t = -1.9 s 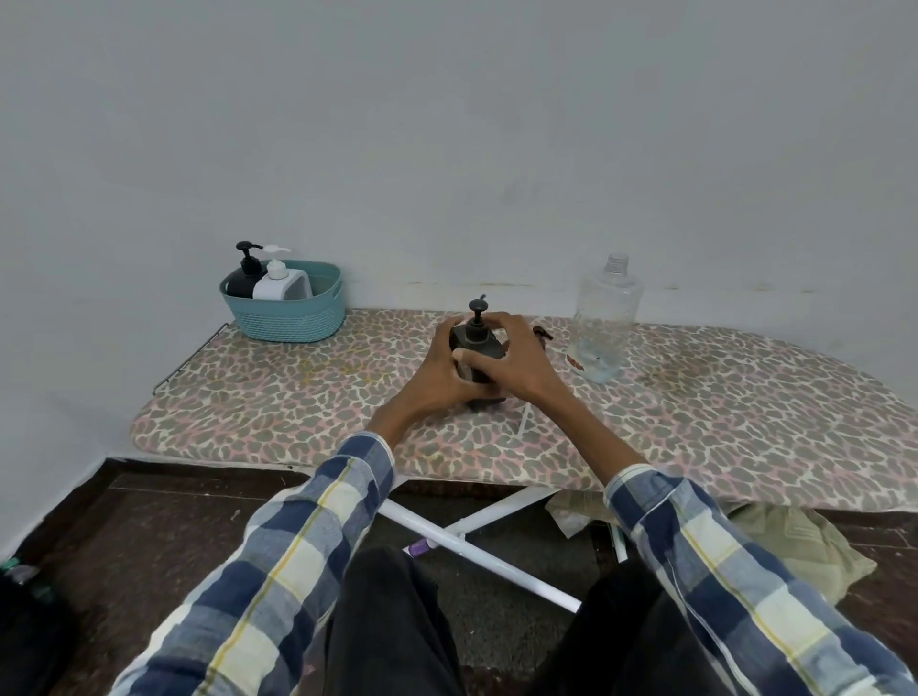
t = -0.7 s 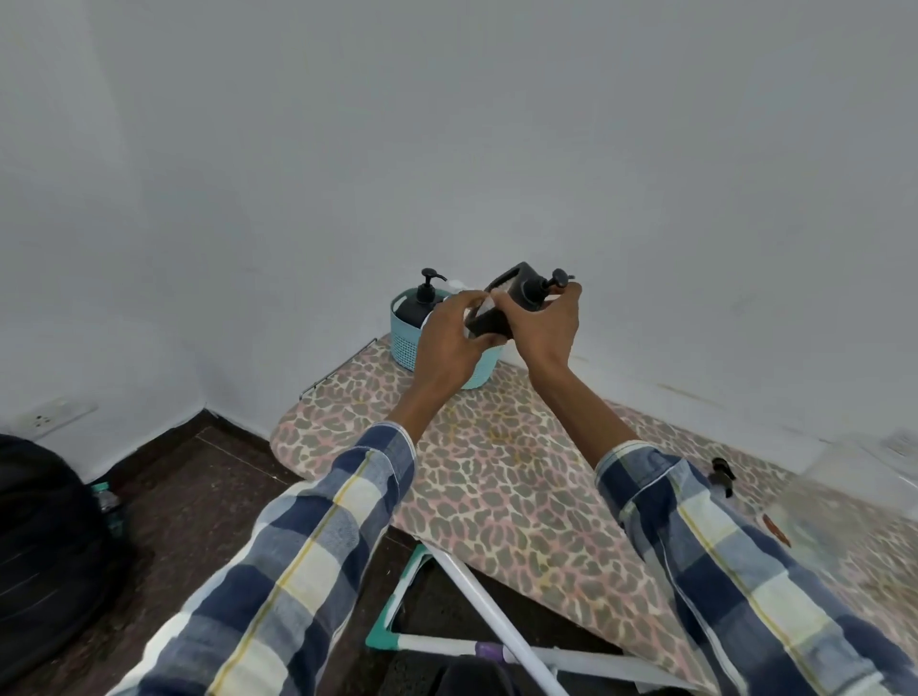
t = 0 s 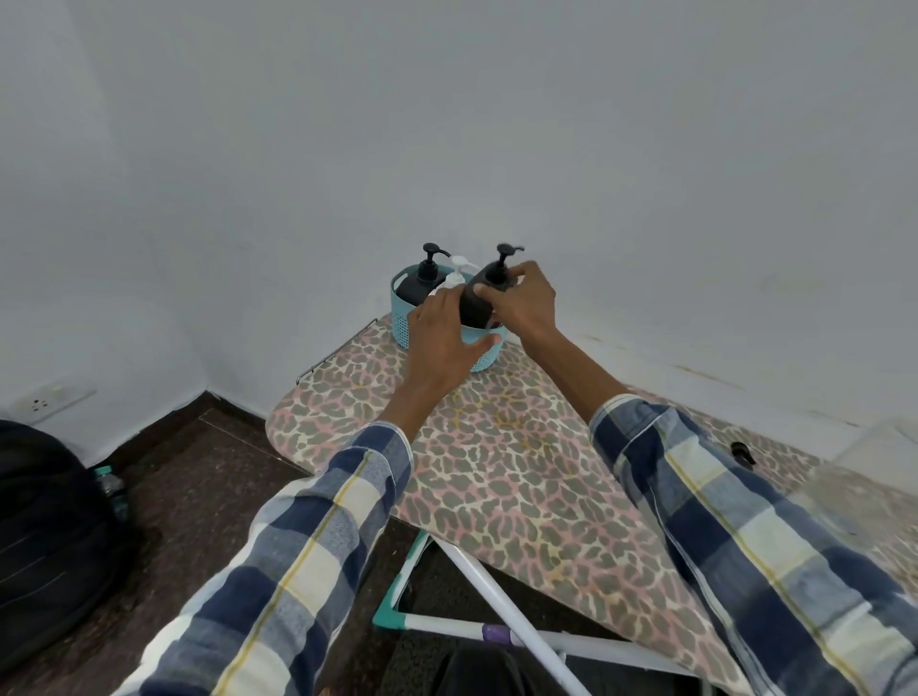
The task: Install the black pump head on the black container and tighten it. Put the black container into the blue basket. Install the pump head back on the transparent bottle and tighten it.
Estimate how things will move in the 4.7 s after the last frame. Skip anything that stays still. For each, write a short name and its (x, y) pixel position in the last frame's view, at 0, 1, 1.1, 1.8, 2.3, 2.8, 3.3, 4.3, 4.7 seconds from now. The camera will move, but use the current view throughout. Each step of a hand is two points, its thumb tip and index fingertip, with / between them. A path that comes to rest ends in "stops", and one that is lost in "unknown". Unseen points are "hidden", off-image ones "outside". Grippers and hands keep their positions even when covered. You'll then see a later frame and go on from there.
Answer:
transparent plastic bottle: (861, 491) (861, 491) (861, 491) (861, 491) (861, 491) (861, 491) (861, 491) (861, 491) (887, 487)
black pump head with dip tube: (742, 456) (742, 456) (742, 456) (742, 456) (742, 456) (742, 456) (816, 444) outside outside
left hand: (496, 333)/(463, 294) (523, 376)/(517, 329) (508, 358)/(495, 315) (488, 360)/(478, 306) (493, 363)/(480, 306) (631, 440)/(631, 391) (672, 485)/(660, 451) (832, 479)/(800, 424) outside/(894, 418)
right hand: (478, 290)/(502, 282) (589, 359)/(576, 356) (580, 341)/(569, 341) (505, 269)/(502, 271) (523, 297)/(522, 284) (686, 408)/(679, 411) (728, 463)/(746, 449) outside outside

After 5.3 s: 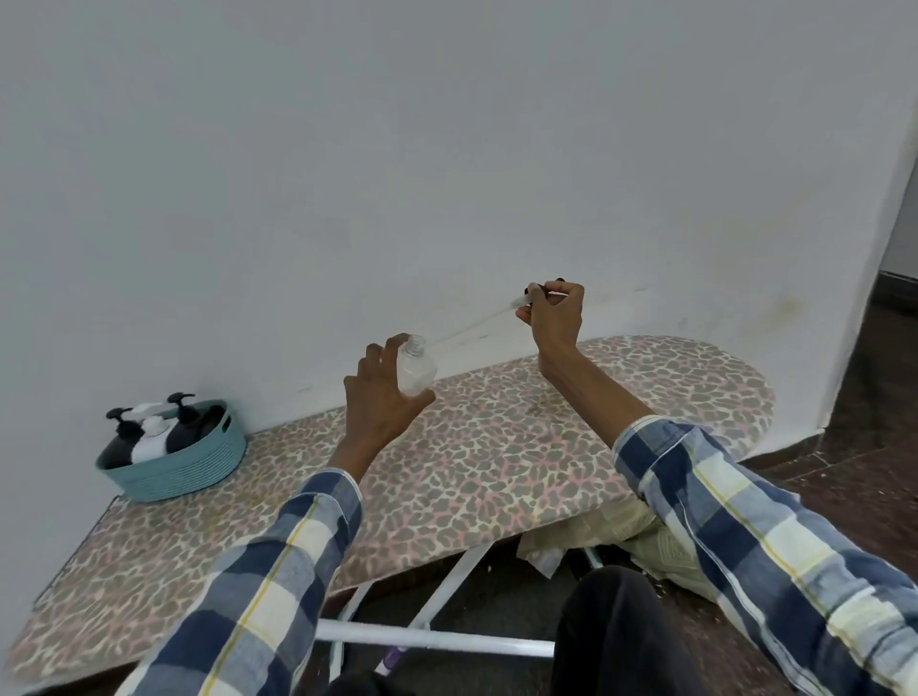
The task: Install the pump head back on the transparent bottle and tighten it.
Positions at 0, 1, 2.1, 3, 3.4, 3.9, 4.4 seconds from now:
transparent plastic bottle: (413, 376) (377, 405) (415, 418) stops
black pump head with dip tube: (535, 296) (495, 282) (379, 345) (390, 338) stops
left hand: (432, 394)/(406, 342) (394, 422)/(372, 376) (426, 379)/(399, 355) (437, 371)/(430, 332) (433, 372)/(421, 342) (432, 370)/(429, 344) (432, 369)/(430, 346)
right hand: (536, 286)/(551, 289) (489, 278)/(505, 280) (386, 361)/(391, 327) (396, 359)/(394, 345) (382, 360)/(393, 344) (381, 356)/(399, 341) (389, 359)/(396, 343)

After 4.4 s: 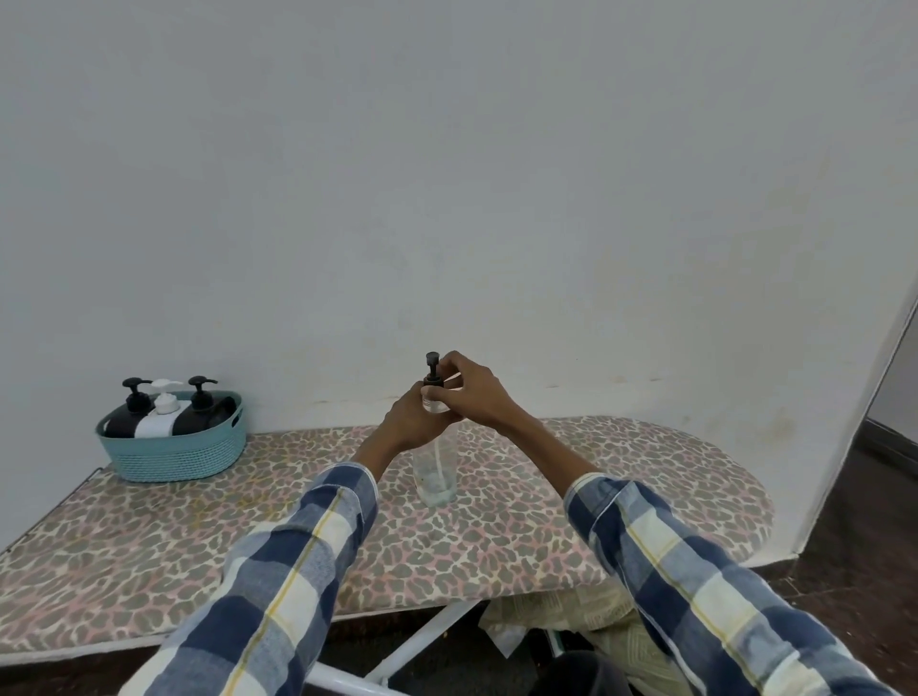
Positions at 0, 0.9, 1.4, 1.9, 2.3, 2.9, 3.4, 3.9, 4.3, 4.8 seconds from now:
left hand: (467, 410)/(463, 387) (468, 412)/(458, 383) (469, 410)/(452, 385) (460, 410)/(446, 387) (465, 410)/(446, 389) (464, 408)/(441, 388) (466, 409)/(440, 388) (460, 410)/(431, 396) (460, 433)/(460, 385) (464, 415)/(433, 393)

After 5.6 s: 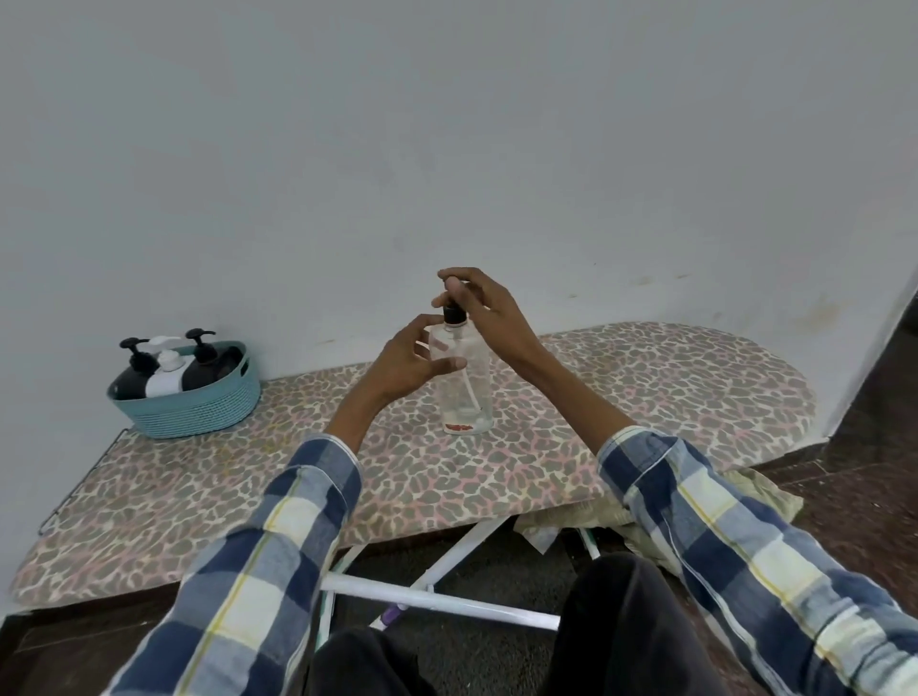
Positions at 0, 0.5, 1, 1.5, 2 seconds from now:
transparent plastic bottle: (462, 376) (462, 377) (543, 321) (625, 280) (621, 292)
black pump head with dip tube: (453, 306) (452, 302) (542, 254) (633, 225) (624, 236)
left hand: (467, 357)/(450, 323) (469, 355)/(444, 323) (556, 304)/(525, 270) (615, 269)/(600, 244) (611, 292)/(592, 257)
right hand: (451, 283)/(443, 278) (439, 298)/(451, 264) (544, 319)/(558, 271) (633, 279)/(645, 242) (627, 293)/(639, 260)

